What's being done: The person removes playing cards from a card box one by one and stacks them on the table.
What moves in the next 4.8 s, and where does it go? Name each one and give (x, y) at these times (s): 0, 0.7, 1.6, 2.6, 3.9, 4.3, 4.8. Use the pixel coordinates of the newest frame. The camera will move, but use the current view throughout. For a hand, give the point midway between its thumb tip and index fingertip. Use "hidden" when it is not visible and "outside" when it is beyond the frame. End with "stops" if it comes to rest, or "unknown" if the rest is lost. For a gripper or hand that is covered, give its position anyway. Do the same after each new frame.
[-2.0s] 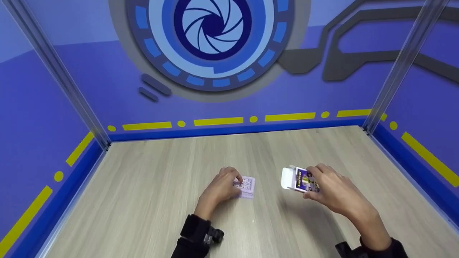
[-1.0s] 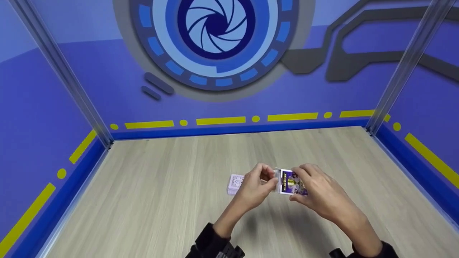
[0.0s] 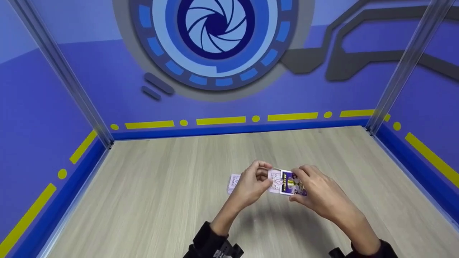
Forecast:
purple card box: (294, 183) (297, 182) (309, 175) (312, 175) (312, 176) (312, 177) (308, 175)
pink-backed playing card: (275, 181) (276, 181) (271, 172) (251, 179) (249, 184) (244, 183) (244, 183)
left hand: (273, 177) (275, 185) (258, 176) (244, 185) (240, 189) (242, 182) (257, 164)
right hand: (293, 188) (296, 186) (309, 181) (313, 181) (312, 182) stops

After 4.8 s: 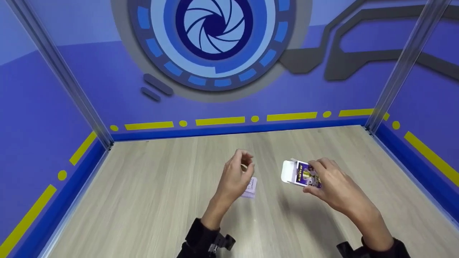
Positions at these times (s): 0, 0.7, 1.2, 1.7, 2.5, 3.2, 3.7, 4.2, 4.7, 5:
purple card box: (307, 175) (296, 179) (293, 182) (292, 182) (296, 180) (300, 180) (312, 174) (314, 174) (312, 176) (309, 177)
pink-backed playing card: hidden hidden hidden (273, 179) (267, 179) (259, 174) (245, 170) (244, 175) (246, 181) (245, 181)
left hand: (256, 164) (278, 179) (278, 180) (277, 181) (270, 175) (263, 178) (245, 172) (242, 183) (242, 188) (243, 188)
right hand: (308, 180) (297, 184) (293, 186) (293, 186) (295, 185) (299, 184) (311, 180) stops

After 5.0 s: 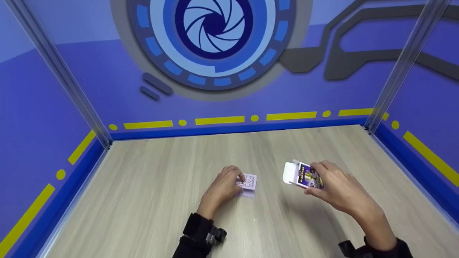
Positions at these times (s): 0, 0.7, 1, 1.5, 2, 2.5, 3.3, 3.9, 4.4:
purple card box: (308, 176) (309, 176) (309, 176) (307, 175) (295, 179) (292, 180) (290, 182) (294, 180) (294, 180)
left hand: (243, 188) (241, 190) (242, 184) (257, 168) (276, 177) (275, 179) (275, 182) (272, 174) (278, 187)
right hand: (309, 181) (309, 182) (309, 181) (306, 181) (295, 185) stops

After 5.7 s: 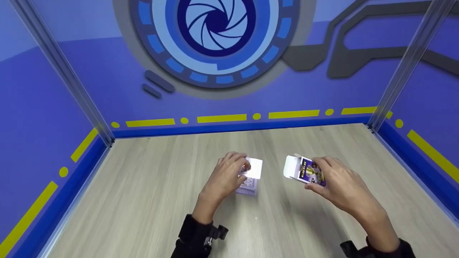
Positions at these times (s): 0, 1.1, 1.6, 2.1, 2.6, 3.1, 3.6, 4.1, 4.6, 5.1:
purple card box: (311, 171) (309, 173) (309, 174) (308, 174) (308, 174) (307, 174) (300, 177) (296, 180) (292, 182) (292, 183)
pink-backed playing card: (250, 168) (249, 179) (250, 181) (248, 182) (242, 180) stops
left hand: (250, 175) (245, 184) (246, 185) (244, 185) (246, 178) (262, 171) (279, 182) stops
right hand: (311, 177) (310, 179) (310, 180) (308, 181) (308, 180) (307, 180) (301, 183) (295, 185) (291, 186) (292, 187)

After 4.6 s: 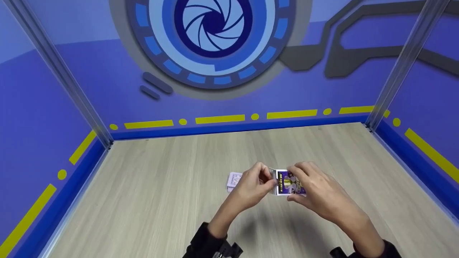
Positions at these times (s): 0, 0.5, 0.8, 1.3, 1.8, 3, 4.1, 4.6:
purple card box: (290, 182) (290, 182) (290, 181) (292, 180) (291, 182) (304, 173) stops
pink-backed playing card: hidden (276, 179) (269, 180) (263, 178) (259, 181) (249, 170) (246, 179) (245, 180)
left hand: (275, 183) (274, 182) (273, 179) (268, 174) (273, 188) (244, 178) (244, 188) (243, 189)
right hand: (290, 186) (290, 186) (289, 186) (291, 185) (290, 186) (304, 179) stops

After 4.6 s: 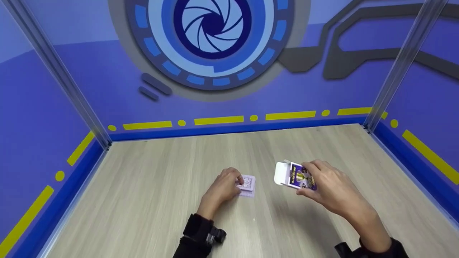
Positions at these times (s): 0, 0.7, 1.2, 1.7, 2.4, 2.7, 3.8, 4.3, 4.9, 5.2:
purple card box: (301, 177) (301, 178) (300, 177) (294, 180) (288, 184) (286, 185) (293, 179) (289, 183) (303, 174) (306, 171)
pink-backed playing card: hidden hidden hidden hidden hidden (271, 185) (270, 179) (269, 183) (261, 169) (250, 165)
left hand: (242, 190) (244, 186) (256, 171) (272, 180) (271, 185) (272, 186) (270, 176) (272, 186) (257, 178) (247, 174)
right hand: (301, 182) (301, 184) (300, 183) (294, 184) (288, 188) (287, 189) (292, 184) (289, 187) (302, 179) (305, 177)

